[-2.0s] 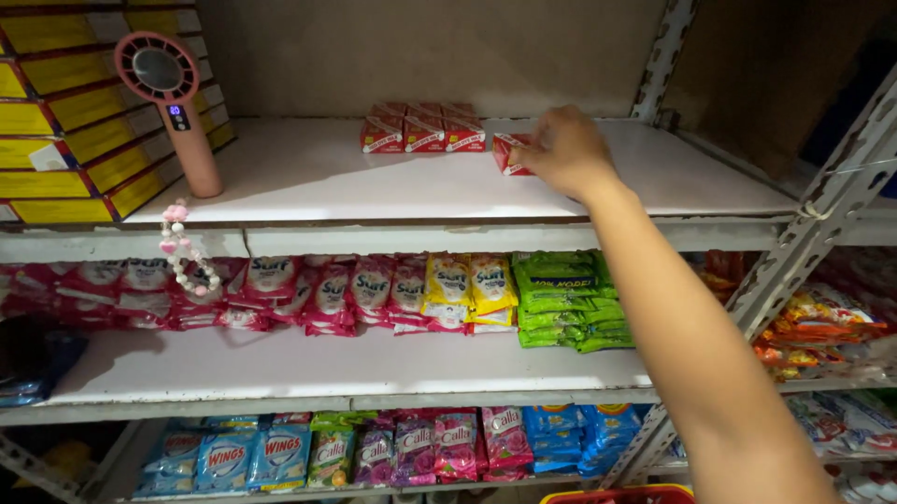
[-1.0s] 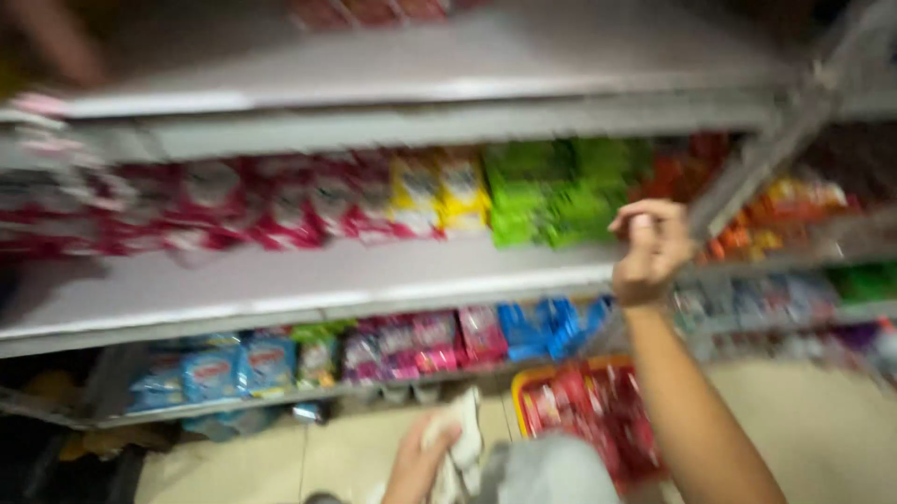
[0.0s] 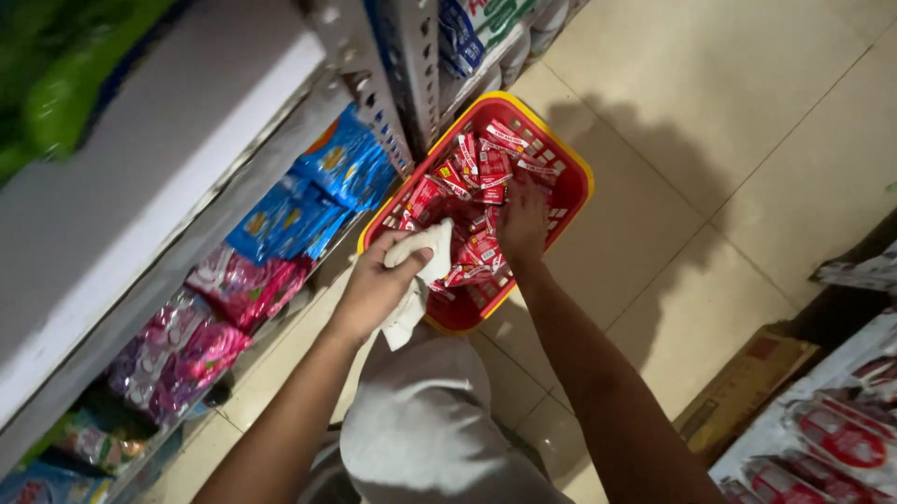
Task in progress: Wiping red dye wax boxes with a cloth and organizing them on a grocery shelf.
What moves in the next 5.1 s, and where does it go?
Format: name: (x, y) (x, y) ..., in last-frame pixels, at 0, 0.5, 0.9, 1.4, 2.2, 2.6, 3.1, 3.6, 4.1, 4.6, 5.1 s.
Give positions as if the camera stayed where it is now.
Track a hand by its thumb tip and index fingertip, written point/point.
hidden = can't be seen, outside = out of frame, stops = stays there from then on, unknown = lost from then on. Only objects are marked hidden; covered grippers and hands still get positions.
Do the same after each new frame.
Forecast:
red dye wax box: hidden (496, 201) (386, 337) outside outside outside outside outside outside outside outside
white wiping cloth: (419, 273) (415, 275) (332, 330) outside outside outside outside outside outside outside outside
left hand: (427, 258)/(420, 243) (426, 267)/(420, 248) (348, 361)/(333, 327) outside outside outside outside outside outside outside outside
right hand: (502, 207)/(507, 180) (486, 208)/(501, 205) (390, 328)/(381, 292) outside outside outside outside outside outside outside outside

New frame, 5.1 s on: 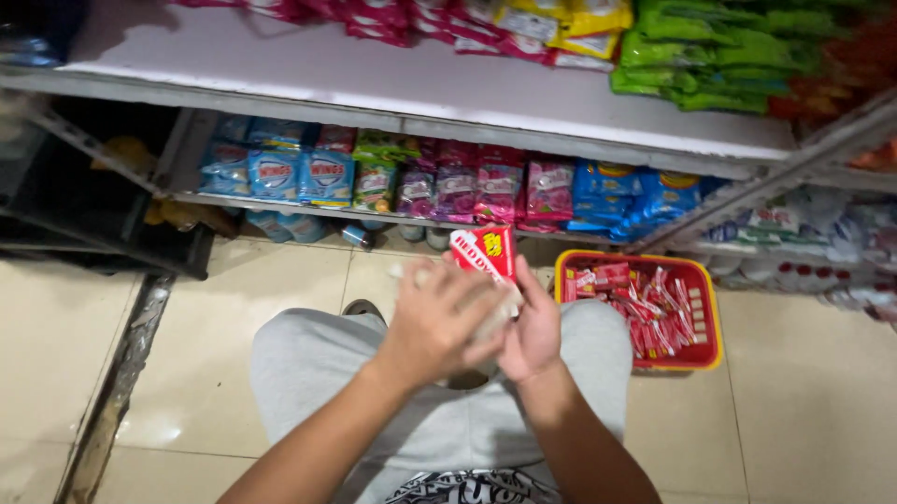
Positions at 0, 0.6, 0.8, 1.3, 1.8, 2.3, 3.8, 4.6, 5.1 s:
red dye wax box: (486, 265) (513, 275) (502, 287) (478, 258) (493, 258) (493, 272) (495, 268) (493, 291) (494, 282)
white wiping cloth: (484, 311) (518, 329) (479, 265) (459, 284) (478, 291) (473, 281) (489, 318) (461, 262) (453, 272)
left hand: (509, 320)/(509, 288) (535, 339)/(542, 310) (503, 275)/(505, 245) (482, 291)/(481, 262) (500, 292)/(501, 265) (488, 287)/(491, 260) (504, 327)/(511, 301) (485, 267)/(485, 241) (472, 281)/(474, 253)
right hand: (520, 261)/(476, 252) (543, 270)/(499, 259) (528, 277)/(501, 256) (514, 265)/(484, 222) (505, 285)/(508, 218) (506, 284)/(504, 242) (525, 255)/(513, 223) (520, 262)/(496, 242) (518, 255)/(486, 246)

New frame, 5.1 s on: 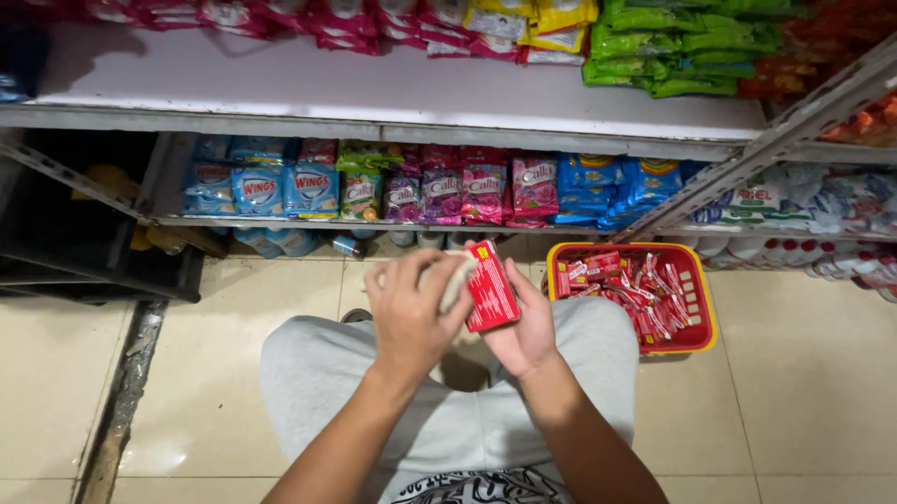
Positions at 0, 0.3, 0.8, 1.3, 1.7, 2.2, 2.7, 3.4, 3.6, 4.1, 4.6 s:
red dye wax box: (489, 287) (488, 277) (480, 277) (487, 285) (503, 281) (487, 279) (472, 276) (460, 288) (455, 309) (468, 301) (487, 293)
white wiping cloth: (448, 281) (478, 322) (473, 308) (495, 318) (514, 333) (497, 325) (453, 312) (455, 323) (423, 295) (439, 285) (446, 280)
left hand: (468, 288)/(468, 262) (493, 325)/(494, 300) (491, 310)/(491, 285) (510, 323)/(514, 296) (526, 338)/(533, 312) (513, 326)/(516, 301) (477, 316)/(477, 289) (473, 323)/(472, 294) (447, 301)/(440, 275) (463, 290)/(457, 264) (468, 283)/(465, 256)
right hand: (511, 259)/(478, 252) (517, 260)/(486, 255) (511, 269)/(479, 263) (522, 274)/(488, 271) (536, 269)/(488, 264) (518, 271)/(477, 271) (490, 260)/(468, 234) (475, 273)/(463, 248) (462, 279)/(447, 253) (478, 273)/(465, 243) (491, 278)/(487, 240)

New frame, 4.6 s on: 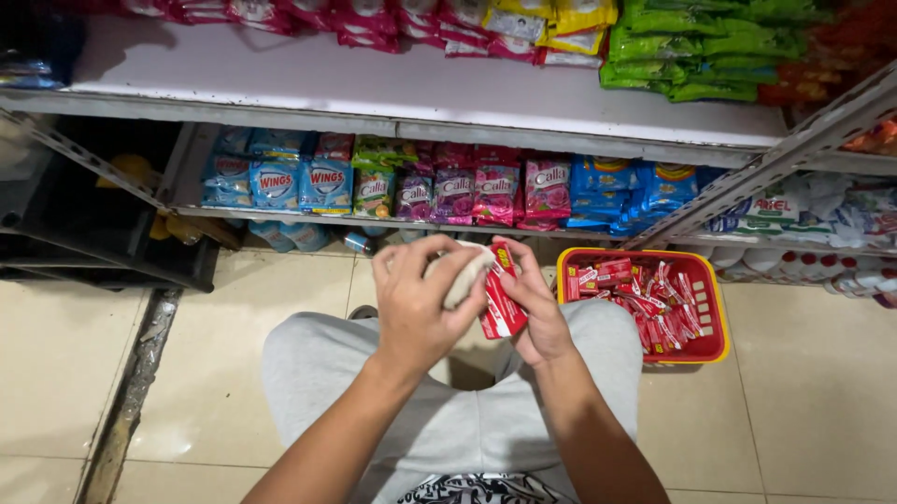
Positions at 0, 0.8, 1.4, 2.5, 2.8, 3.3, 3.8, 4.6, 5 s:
red dye wax box: (502, 291) (493, 277) (487, 278) (510, 260) (507, 279) (499, 271) (496, 256) (488, 269) (512, 274)
white wiping cloth: (462, 276) (483, 326) (499, 332) (502, 305) (493, 290) (501, 314) (496, 297) (483, 309) (494, 334)
left hand: (485, 279)/(482, 253) (509, 328)/(508, 304) (521, 335)/(522, 310) (524, 310)/(525, 280) (512, 295)/(510, 264) (514, 323)/(513, 290) (514, 304)/(510, 276) (512, 318)/(510, 292) (513, 341)/(513, 312)
right hand: (506, 276)/(503, 238) (532, 260)/(500, 236) (512, 265)/(488, 243) (540, 239)/(514, 213) (524, 266)/(495, 248) (552, 257)/(501, 231) (556, 244)/(502, 216) (523, 247)/(484, 221) (557, 241)/(498, 231)

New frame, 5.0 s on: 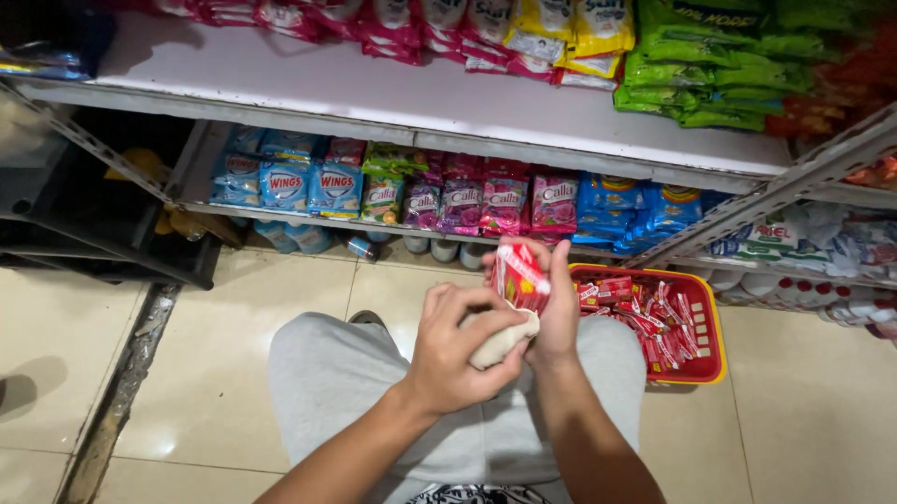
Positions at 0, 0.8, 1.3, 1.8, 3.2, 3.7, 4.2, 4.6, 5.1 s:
red dye wax box: (521, 280) (506, 295) (506, 296) (510, 297) (528, 263) (510, 272) (508, 288) (505, 297) (517, 285)
white wiping cloth: (503, 339) (493, 327) (495, 335) (502, 337) (478, 297) (479, 310) (465, 332) (473, 290) (485, 286)
left hand: (522, 347)/(524, 317) (510, 332)/(514, 305) (512, 337)/(513, 312) (516, 345)/(517, 316) (507, 323)/(508, 302) (511, 331)/(510, 308) (493, 333)/(489, 310) (498, 299)/(491, 273) (508, 286)/(505, 264)
right hand: (568, 249)/(509, 236) (545, 279)/(493, 279) (544, 282)/(489, 283) (548, 258)/(500, 274) (567, 219)/(507, 233) (532, 248)/(485, 242) (537, 258)/(488, 256) (529, 261)/(485, 258) (553, 245)/(497, 235)

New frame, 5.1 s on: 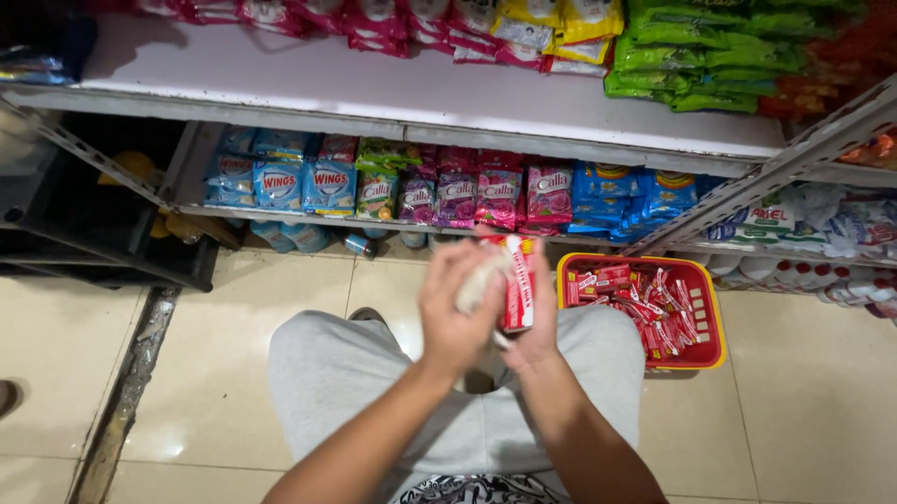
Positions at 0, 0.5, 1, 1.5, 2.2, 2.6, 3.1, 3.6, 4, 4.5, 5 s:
red dye wax box: (512, 281) (523, 295) (533, 247) outside outside outside outside hidden hidden hidden hidden
red dye wax box: hidden hidden hidden hidden hidden hidden hidden hidden hidden (719, 325) (707, 342)
white wiping cloth: (479, 283) (491, 329) (503, 282) (594, 185) (563, 193) (557, 199) (539, 222) (646, 250) (708, 301) (721, 314) (680, 314)
left hand: (502, 282)/(499, 259) (533, 351)/(517, 262) (528, 288)/(508, 216) (607, 209)/(622, 96) (581, 207)/(582, 172) (567, 195)/(571, 185) (561, 236)/(558, 205) (669, 259)/(679, 231) (749, 311)/(749, 291) (765, 307)/(740, 300) (692, 322)/(692, 294)
right hand: (547, 240)/(491, 232) (549, 299)/(516, 256) (559, 284)/(565, 247) (837, 0)/outside outside outside outside (885, 222)/(865, 201) (720, 355)/(726, 347) (695, 337)/(739, 331) (716, 343)/(718, 332)

